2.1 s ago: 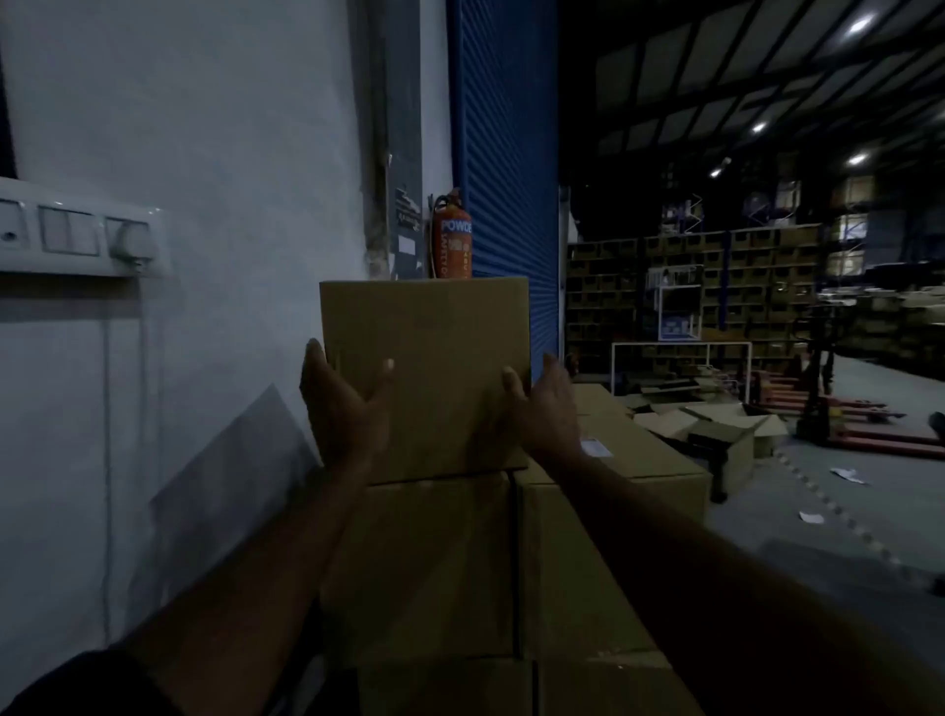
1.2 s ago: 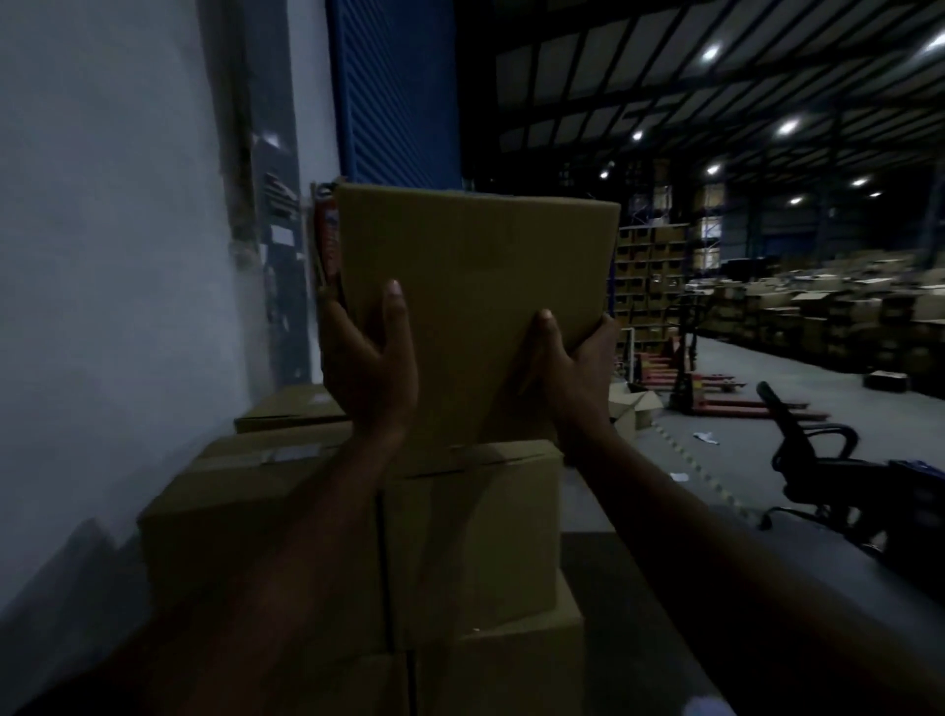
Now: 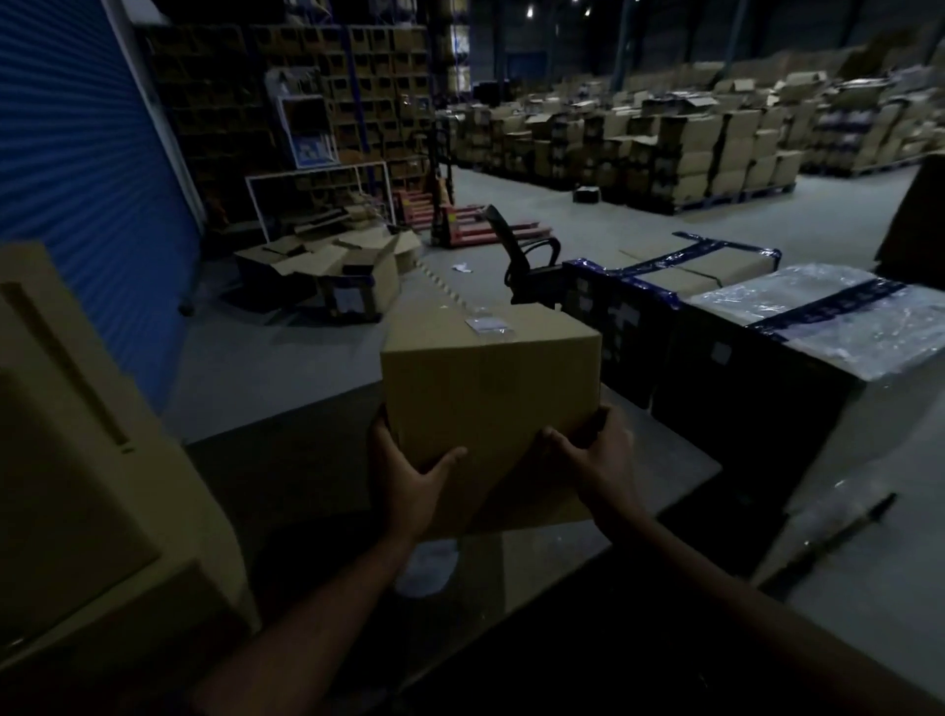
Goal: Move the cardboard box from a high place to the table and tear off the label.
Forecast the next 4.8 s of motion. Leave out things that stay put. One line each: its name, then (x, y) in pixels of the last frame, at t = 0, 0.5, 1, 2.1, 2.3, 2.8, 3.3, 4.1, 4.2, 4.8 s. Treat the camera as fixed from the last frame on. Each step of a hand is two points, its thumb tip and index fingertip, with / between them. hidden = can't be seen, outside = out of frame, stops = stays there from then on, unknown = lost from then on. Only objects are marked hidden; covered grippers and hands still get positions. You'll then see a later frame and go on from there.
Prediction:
brown cardboard box: (492, 416) (516, 403) (522, 390) (516, 391) stops
white barcode label: (489, 325) (516, 345) (524, 357) (520, 350) stops
left hand: (470, 442)/(393, 405) (480, 453)/(428, 425) (468, 460)/(455, 428) (489, 355)/(437, 343) (514, 350)/(465, 332) stops
right hand: (545, 427)/(585, 406) (565, 430)/(586, 421) (603, 389)/(592, 383) (537, 364)/(527, 355) (530, 352)/(526, 355) (523, 359)/(522, 356) (526, 356)/(519, 353) (525, 355)/(517, 354) (527, 354)/(518, 354) (536, 351)/(534, 349)

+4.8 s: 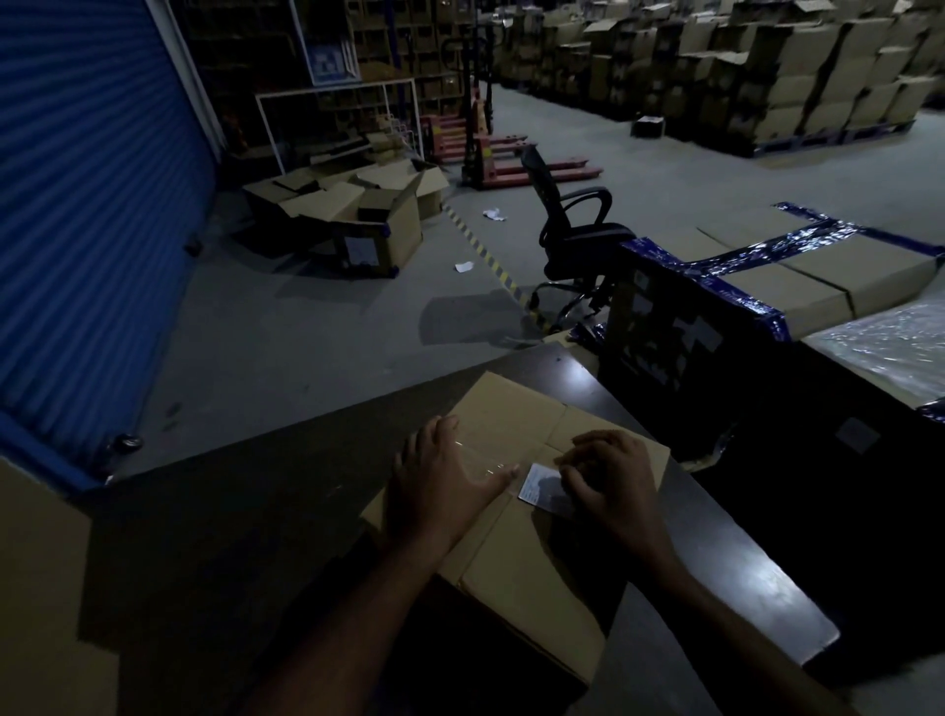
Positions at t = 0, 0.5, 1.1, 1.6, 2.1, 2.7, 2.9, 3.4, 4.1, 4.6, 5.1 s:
left hand: (518, 461)/(452, 412) (489, 474)/(414, 424) (523, 469)/(449, 415) (522, 471)/(452, 420) (524, 471)/(455, 422) (521, 471)/(456, 423) (521, 471)/(457, 424) (523, 472)/(455, 421) (504, 485)/(430, 435) (525, 471)/(455, 421) (526, 474)/(455, 424)
right hand: (565, 470)/(561, 464) (553, 481)/(552, 466) (536, 475)/(539, 471) (546, 474)/(552, 465) (549, 474)/(552, 464) (547, 476)/(555, 464) (548, 475)/(558, 466) (553, 478)/(562, 470) (565, 490)/(577, 461) (565, 484)/(561, 452) (565, 477)/(570, 456)

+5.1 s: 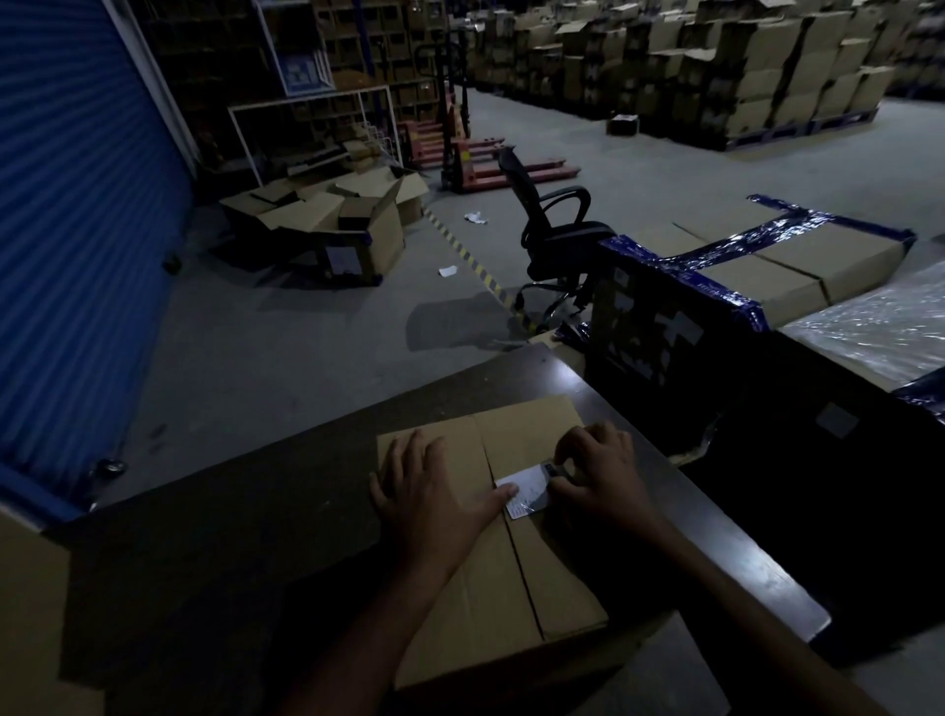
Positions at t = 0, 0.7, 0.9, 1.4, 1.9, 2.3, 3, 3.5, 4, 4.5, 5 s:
brown cardboard box: (499, 546) (499, 546) (498, 546) (499, 546) (497, 547) (518, 555) (534, 563) (536, 564) (538, 559) stops
left hand: (511, 481)/(438, 433) (511, 482)/(441, 438) (510, 483)/(439, 436) (510, 480)/(439, 434) (513, 482)/(440, 435) (521, 481)/(436, 404) (535, 496)/(449, 432) stops
right hand: (550, 481)/(555, 459) (553, 481)/(557, 458) (552, 482)/(553, 457) (554, 479)/(557, 457) (554, 493)/(568, 467) (572, 515)/(577, 480) (568, 493)/(568, 463) (572, 494)/(569, 475) (567, 493)/(568, 467) (563, 489)/(566, 463) (568, 489)/(571, 473)

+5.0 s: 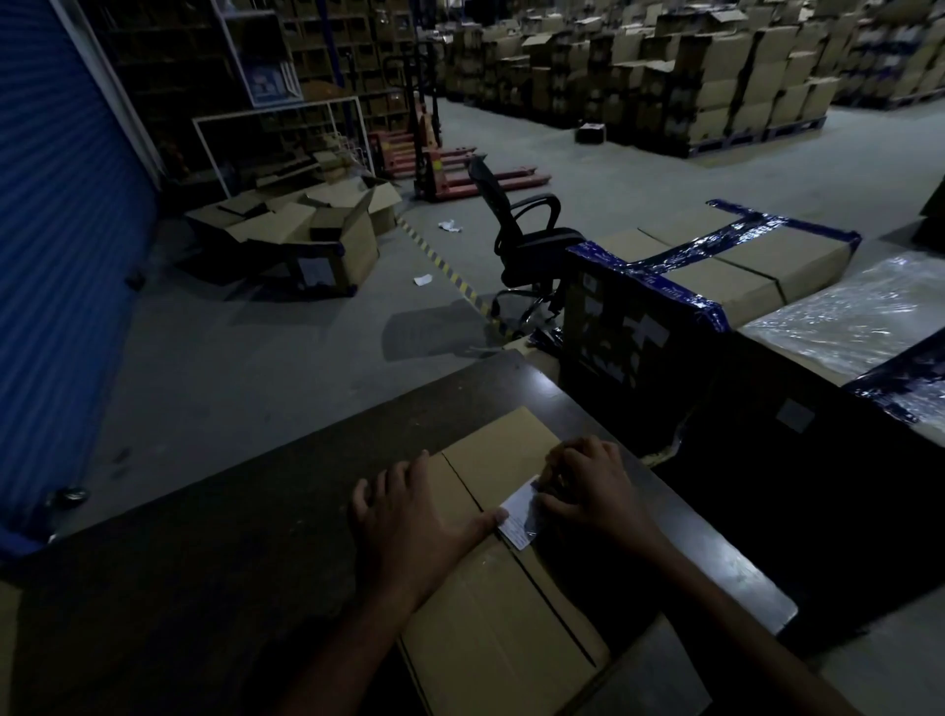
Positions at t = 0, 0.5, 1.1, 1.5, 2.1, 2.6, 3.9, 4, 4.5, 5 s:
white barcode label: (521, 512) (521, 512) (514, 518) (518, 520) (517, 518) (518, 516) (512, 519) stops
left hand: (504, 509)/(420, 444) (503, 509)/(420, 444) (502, 508)/(421, 445) (501, 508)/(419, 446) (498, 505)/(419, 446) (484, 492)/(420, 448) stops
right hand: (536, 498)/(540, 481) (534, 499)/(537, 479) (538, 498)/(540, 481) (546, 471)/(534, 474) (539, 471)/(533, 474) (540, 458)/(541, 464) (531, 469)/(536, 462) (531, 469)/(536, 462) (529, 470)/(533, 474) (571, 459)/(549, 462)

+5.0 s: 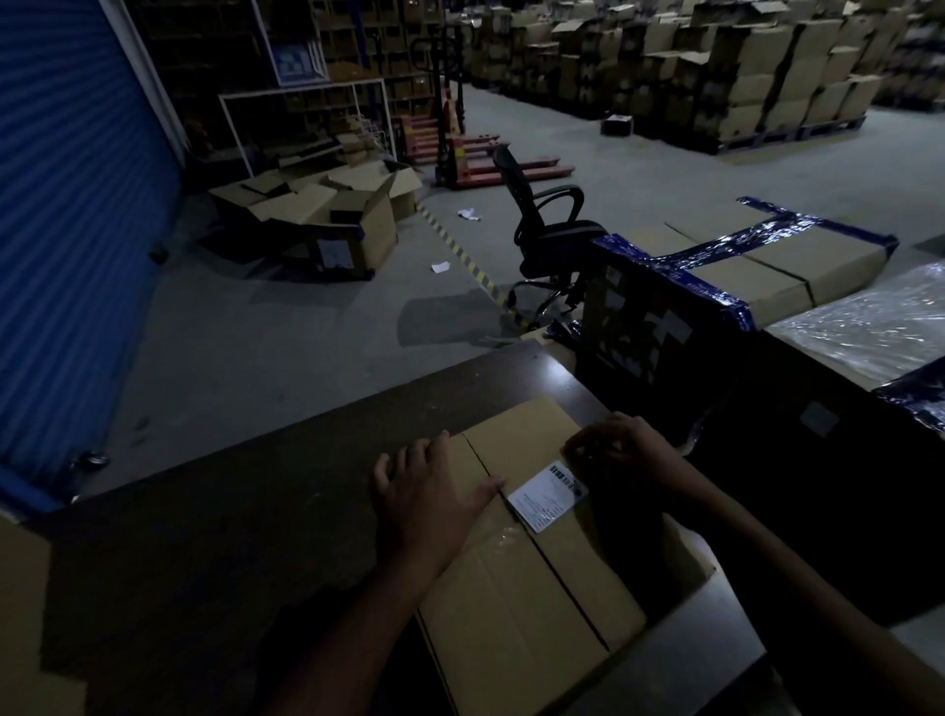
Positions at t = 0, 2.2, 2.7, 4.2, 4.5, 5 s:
white barcode label: (546, 496) (547, 502) (540, 506) (538, 506) (539, 507) (530, 514)
right hand: (592, 447)/(570, 448) (554, 442)/(561, 437) (534, 435)/(552, 460) (558, 498)/(561, 486) (563, 504)/(561, 475) (550, 516)/(552, 479)

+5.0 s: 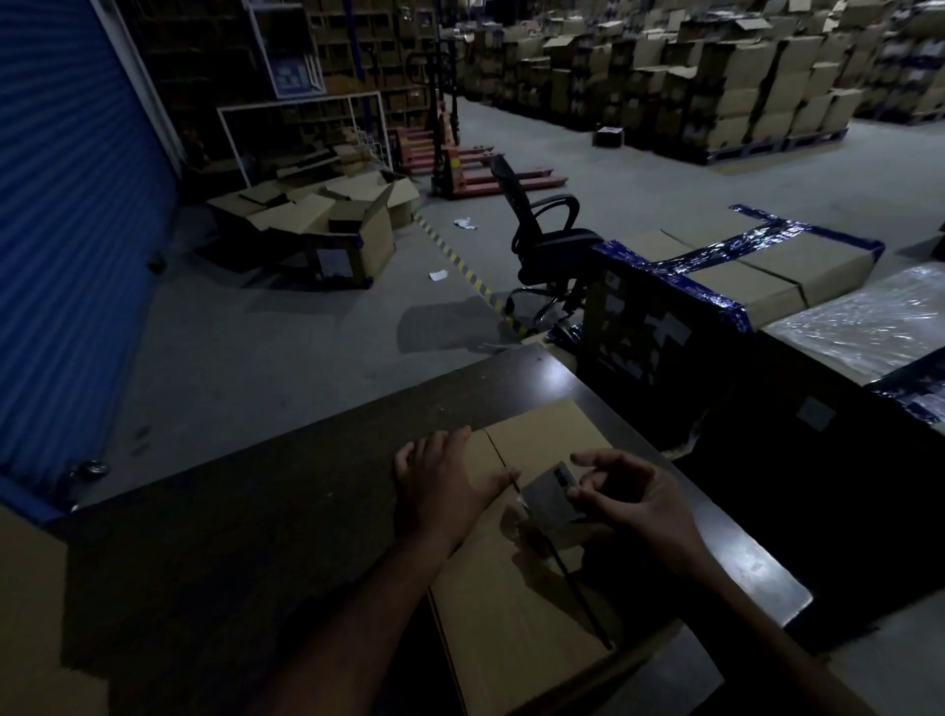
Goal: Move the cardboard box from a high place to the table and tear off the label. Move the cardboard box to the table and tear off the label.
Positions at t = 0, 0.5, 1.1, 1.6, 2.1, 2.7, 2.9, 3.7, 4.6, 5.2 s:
brown cardboard box: (540, 554) (540, 553) (541, 557) (545, 560) (481, 539) (481, 539) (481, 539) (481, 539) (514, 540) (512, 431)
white barcode label: (554, 497) (555, 501) (557, 506) (656, 470) (843, 704) outside outside hidden hidden hidden
left hand: (516, 465)/(468, 426) (518, 465)/(468, 422) (516, 465)/(469, 423) (518, 461)/(470, 420) (764, 589)/(751, 551) outside outside (905, 697)/(893, 666) (487, 594)/(409, 538) (489, 432)/(423, 395)
right hand: (573, 499)/(572, 465) (576, 505)/(577, 470) (587, 515)/(592, 479) (697, 478)/(709, 429) outside outside outside (857, 691)/(860, 686) (635, 531)/(645, 499) (600, 390)/(613, 370)

